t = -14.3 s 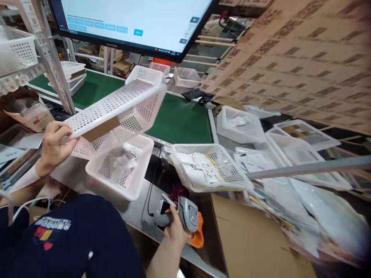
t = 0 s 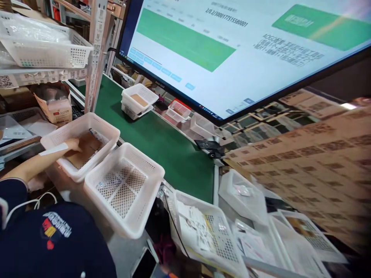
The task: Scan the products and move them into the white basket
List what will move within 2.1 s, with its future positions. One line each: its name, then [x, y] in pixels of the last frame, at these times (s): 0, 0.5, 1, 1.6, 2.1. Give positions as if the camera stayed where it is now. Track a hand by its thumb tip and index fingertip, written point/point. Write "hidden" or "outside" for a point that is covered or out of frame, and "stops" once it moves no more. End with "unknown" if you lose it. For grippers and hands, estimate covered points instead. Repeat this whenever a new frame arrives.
gray handheld barcode scanner: hidden hidden [191, 236] [166, 216] [133, 187]
flat brown cardboard box: [85, 149] [122, 157] [118, 179] stops
clear packet with white label: hidden hidden [92, 139] [132, 183] [132, 183]
left hand: [88, 144]/[80, 143] [106, 138]/[104, 138] [94, 137]/[90, 138] [113, 147]/[115, 145] [99, 134]/[100, 133]

